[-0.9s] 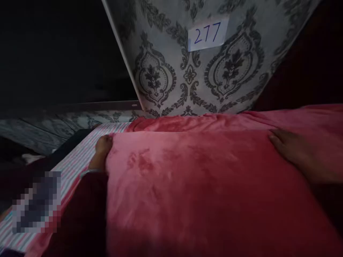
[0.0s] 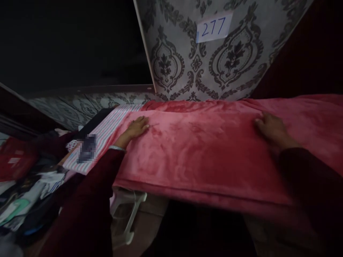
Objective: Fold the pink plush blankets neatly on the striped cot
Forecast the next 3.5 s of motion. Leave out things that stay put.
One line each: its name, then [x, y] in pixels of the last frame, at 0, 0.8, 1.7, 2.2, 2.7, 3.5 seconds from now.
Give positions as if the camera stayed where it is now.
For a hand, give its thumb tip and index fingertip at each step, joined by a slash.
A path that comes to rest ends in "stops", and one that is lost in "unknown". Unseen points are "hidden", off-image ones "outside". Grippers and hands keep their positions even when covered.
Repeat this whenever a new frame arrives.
pink plush blanket: [236, 150] [246, 155] [246, 157] [245, 155] [242, 158] [233, 156]
left hand: [149, 126]/[149, 119] [144, 165]/[146, 155] [109, 167]/[116, 154] [106, 173]/[115, 156] [104, 172]/[107, 153] [97, 172]/[103, 159]
right hand: [254, 117]/[258, 112] [250, 186]/[239, 171] [263, 183]/[244, 167] [263, 189]/[247, 173] [265, 192]/[251, 174] [263, 191]/[252, 173]

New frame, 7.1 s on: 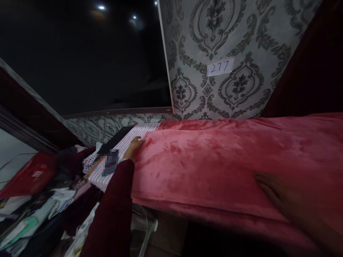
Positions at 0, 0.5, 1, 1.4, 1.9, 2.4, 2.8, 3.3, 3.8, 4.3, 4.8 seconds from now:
pink plush blanket: [244, 168] [246, 173] [245, 165] [231, 163] [218, 151] [236, 155] [246, 157] [254, 152] [256, 152] [250, 156] [261, 163]
left hand: [145, 140]/[141, 138] [146, 134]/[147, 131] [181, 133]/[181, 126] [197, 139]/[197, 132] [167, 145]/[167, 139] [208, 164]/[207, 153] [208, 166]/[207, 155] [203, 167]/[203, 153] [201, 169]/[202, 154] [204, 168]/[203, 157] [210, 172]/[208, 160]

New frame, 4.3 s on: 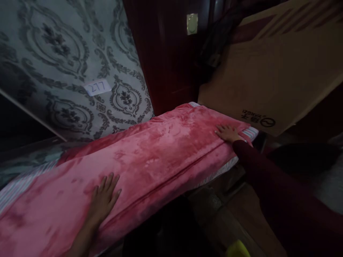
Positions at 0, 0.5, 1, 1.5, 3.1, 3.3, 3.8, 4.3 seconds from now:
pink plush blanket: [147, 157] [154, 158] [152, 155] [147, 155] [153, 159] [154, 159] [154, 161] [155, 162]
left hand: [117, 190]/[117, 178] [120, 191]/[120, 178] [155, 186]/[152, 171] [143, 176]/[142, 164] [115, 161]/[114, 155] [98, 168]/[99, 161] [35, 200]/[32, 204] [29, 201]/[27, 203]
right hand: [214, 130]/[214, 126] [193, 142]/[194, 135] [166, 160]/[165, 150] [164, 158]/[162, 152] [139, 160]/[139, 153] stops

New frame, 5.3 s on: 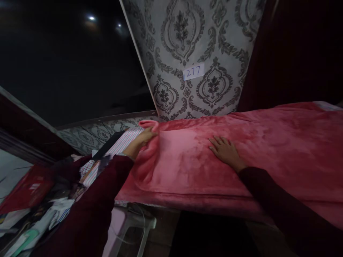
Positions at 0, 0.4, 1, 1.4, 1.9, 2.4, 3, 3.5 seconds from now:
pink plush blanket: [236, 153] [244, 151] [244, 152] [242, 151] [251, 151] [255, 151] [247, 155] [251, 156]
right hand: [211, 146]/[209, 139] [210, 146]/[209, 139] [198, 145]/[195, 137] [185, 142]/[184, 132] [201, 138]/[198, 128] [201, 137]/[199, 129] [212, 171]/[206, 154] [220, 172]/[210, 157]

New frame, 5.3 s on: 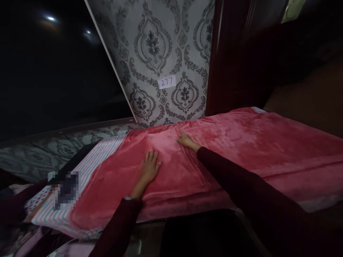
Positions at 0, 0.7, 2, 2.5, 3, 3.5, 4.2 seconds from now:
pink plush blanket: [217, 146] [218, 146] [220, 150] [221, 149] [214, 149] [222, 149] [224, 147]
left hand: [159, 161]/[157, 153] [154, 142]/[154, 138] [160, 145]/[160, 140] [161, 145]/[160, 139] [162, 147]/[161, 141] [159, 143]/[160, 140] [166, 166]/[163, 155]
right hand: [177, 140]/[176, 131] [178, 136]/[176, 128] [186, 136]/[183, 130] [185, 136]/[184, 132] [164, 146]/[165, 138] [180, 139]/[181, 134] [184, 155]/[185, 144]

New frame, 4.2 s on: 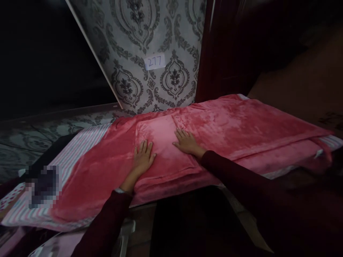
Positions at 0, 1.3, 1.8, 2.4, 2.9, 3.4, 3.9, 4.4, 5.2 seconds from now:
pink plush blanket: [212, 132] [215, 135] [216, 135] [211, 138] [216, 138] [214, 135] stops
left hand: [155, 153]/[152, 143] [160, 174]/[161, 162] [159, 179]/[162, 167] [145, 190]/[143, 177] [163, 185]/[161, 174] [177, 166]/[180, 164] [164, 148]/[163, 155] [172, 158]/[177, 151] [188, 159]/[189, 159]
right hand: [173, 142]/[175, 132] [164, 163]/[162, 152] [185, 161]/[185, 149] [198, 173]/[192, 159] [197, 173]/[188, 156] [201, 171]/[192, 159] [191, 158]/[186, 155] [190, 160]/[185, 160] [194, 165]/[188, 162]

